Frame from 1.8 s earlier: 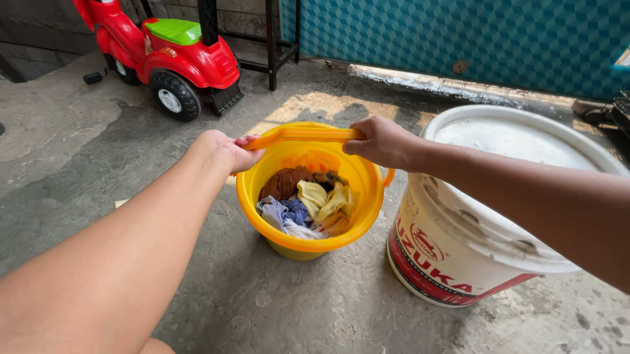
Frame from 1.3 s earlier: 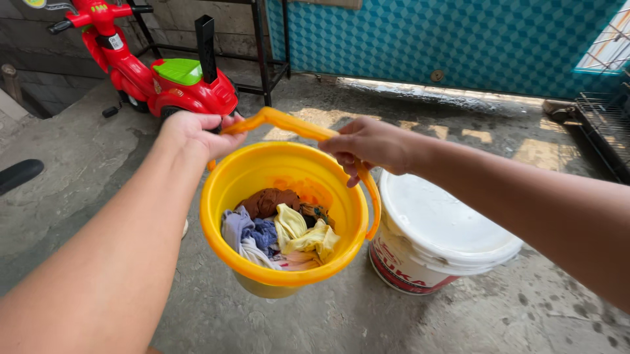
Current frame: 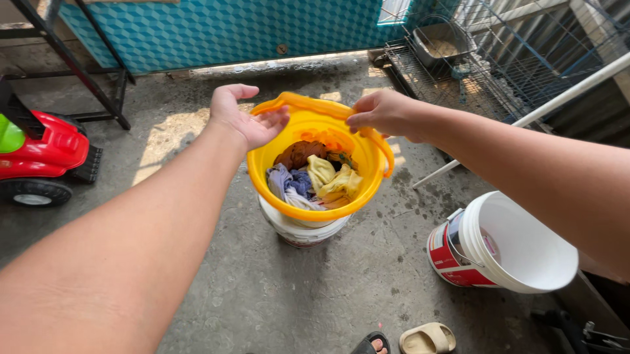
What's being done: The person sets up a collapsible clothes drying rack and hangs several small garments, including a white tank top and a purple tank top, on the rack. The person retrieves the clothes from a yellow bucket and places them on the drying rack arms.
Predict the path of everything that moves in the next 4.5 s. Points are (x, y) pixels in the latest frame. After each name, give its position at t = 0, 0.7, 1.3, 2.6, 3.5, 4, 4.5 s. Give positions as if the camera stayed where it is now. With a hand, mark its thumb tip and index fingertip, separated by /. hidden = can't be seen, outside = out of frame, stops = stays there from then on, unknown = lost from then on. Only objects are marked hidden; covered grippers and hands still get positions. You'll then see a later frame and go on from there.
white tank top: (299, 202) (299, 202) (293, 202) (420, 88) (364, 11) outside outside
left hand: (253, 94)/(268, 102) (245, 193)/(246, 206) (217, 211)/(220, 211) (362, 42)/(366, 54) (327, 35)/(319, 28) (387, 48)/(384, 47) outside
right hand: (350, 122)/(347, 122) (356, 198)/(353, 199) (312, 217)/(300, 219) (399, 29)/(368, 61) (389, 27)/(383, 41) outside/(399, 4) outside

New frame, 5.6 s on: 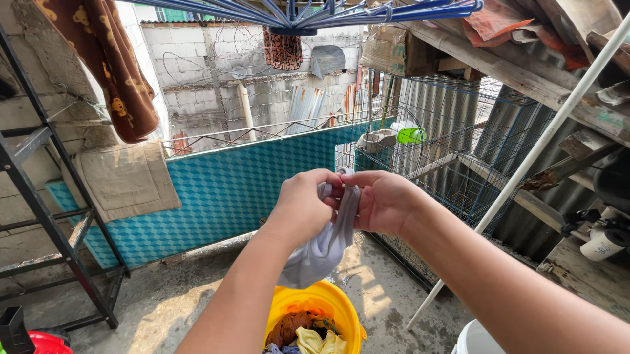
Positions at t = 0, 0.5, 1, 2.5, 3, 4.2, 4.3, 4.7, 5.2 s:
white tank top: (323, 241) (346, 214) (319, 231) (353, 236) (386, 234) (258, 145) (267, 145) (262, 140) (266, 131)
blue radial drying rack: (291, 18) (291, 18) (291, 18) (291, 18) (291, 18) (291, 18) (291, 18) (291, 18) (332, 40)
left hand: (330, 206)/(339, 186) (284, 163)/(286, 149) (283, 147)/(288, 152) (300, 197)/(302, 202) (353, 154)/(357, 164) (200, 18)/(197, 7) (196, 13)/(194, 5) outside outside
right hand: (347, 176)/(335, 182) (362, 139)/(364, 132) (352, 159)/(351, 160) (370, 169)/(367, 171) (370, 135)/(352, 141) outside outside outside (285, 29)/(274, 37)

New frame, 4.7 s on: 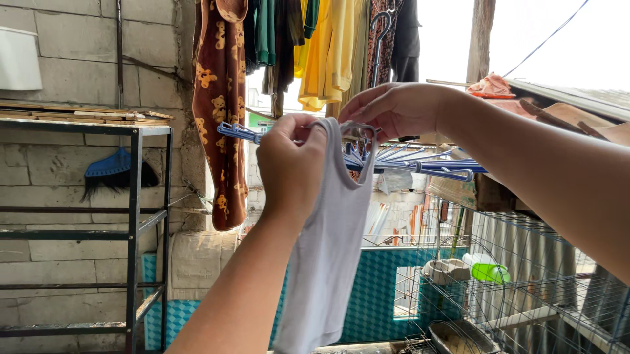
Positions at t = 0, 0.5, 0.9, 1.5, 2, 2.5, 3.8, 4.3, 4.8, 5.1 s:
white tank top: (330, 241) (328, 232) (342, 259) (352, 268) (374, 264) (355, 281) (351, 275) (351, 263) (343, 276) (347, 267)
blue radial drying rack: (379, 155) (394, 165) (388, 159) (378, 153) (381, 157) (386, 156) (376, 154) (381, 152) (375, 153) (367, 153)
left hand: (319, 126)/(319, 125) (337, 130)/(334, 130) (353, 179)/(347, 175) (358, 185)/(351, 186) (362, 208)/(352, 212) (353, 208)/(349, 209) (353, 207)/(346, 198) (359, 200)/(355, 193) (362, 198)/(357, 186) (359, 217)/(349, 208)
right hand: (357, 115)/(342, 119) (360, 155)/(350, 159) (351, 170)/(341, 169) (362, 178)/(353, 173) (363, 214)/(351, 202) (366, 205)/(350, 197) (365, 181)/(356, 178) (372, 172)/(360, 171) (370, 180)/(352, 176) (362, 183)/(349, 173)

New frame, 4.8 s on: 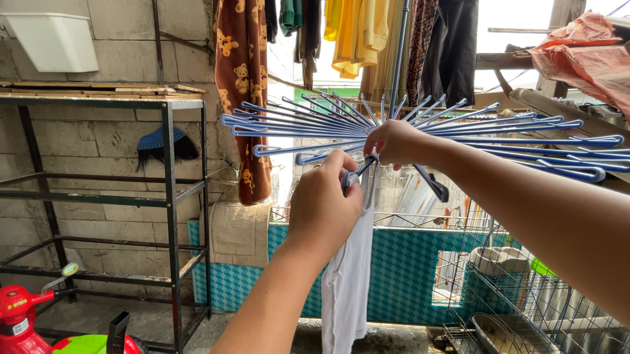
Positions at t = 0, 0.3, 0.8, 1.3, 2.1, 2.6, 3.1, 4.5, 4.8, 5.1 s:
white tank top: (349, 264) (348, 255) (364, 256) (334, 242) (314, 235) (313, 222) stops
purple tank top: hidden hidden hidden hidden hidden hidden outside outside outside (314, 347)
blue radial drying rack: (389, 132) (387, 132) (397, 131) stops
left hand: (356, 182)/(351, 169) (354, 203)/(345, 192) (347, 199)/(341, 214) (335, 197)/(336, 206) (268, 253)/(271, 249) (281, 273)/(273, 262) (241, 341)/(237, 333) outside outside outside/(342, 341)
right hand: (386, 162)/(367, 157) (376, 165)/(362, 153) (378, 145)/(365, 137) (371, 247)/(369, 249) (358, 235)/(352, 234) (371, 290)/(372, 276) outside outside (330, 346)/(327, 331) outside/(333, 329)

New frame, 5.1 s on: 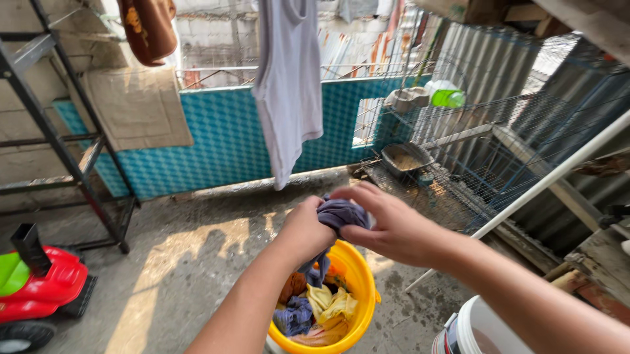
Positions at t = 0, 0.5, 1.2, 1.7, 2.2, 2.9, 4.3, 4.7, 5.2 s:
purple tank top: (336, 221) (373, 197) (393, 247) (366, 187) (352, 184) hidden (345, 165) (356, 161) (388, 162)
left hand: (336, 231)/(328, 209) (349, 197)/(353, 179) (386, 223)/(374, 222) (338, 196)/(331, 190) (328, 201)/(326, 186) (353, 221)/(346, 214) (349, 182)/(335, 178) (342, 132)/(345, 153) (351, 140)/(368, 154)
right hand: (343, 234)/(332, 199) (367, 178)/(353, 197) (389, 221)/(353, 189) (339, 206)/(355, 201) (339, 211)/(348, 202) (354, 203)/(350, 185) (430, 246)/(434, 235) (392, 211)/(386, 209) (405, 153)/(405, 151)

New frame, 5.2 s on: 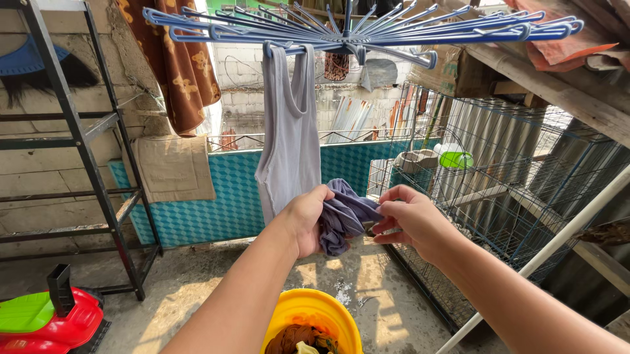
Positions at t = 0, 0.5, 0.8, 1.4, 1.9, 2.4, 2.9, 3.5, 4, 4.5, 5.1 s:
purple tank top: (345, 214) (370, 229) (336, 242) (324, 221) (262, 273) (155, 265) (48, 14) (101, 217) (149, 279) (128, 210) (134, 133)
left hand: (331, 195)/(348, 208) (344, 160)/(349, 177) (362, 142)/(365, 155) (299, 134)/(304, 120) (205, 202)/(229, 184) (10, 273)/(57, 233) outside (10, 160)/(22, 146) (18, 216)/(51, 202) (51, 271)/(74, 267) (61, 153)/(68, 156)
right hand: (378, 208)/(379, 206) (396, 191)/(387, 199) (358, 199)/(352, 193) (356, 219)/(358, 209) (329, 250)/(325, 246) (220, 193)/(206, 191) (163, 62)/(162, 47) (173, 129)/(169, 135) (192, 179)/(179, 182) (184, 212)/(193, 220) (199, 120)/(188, 125)

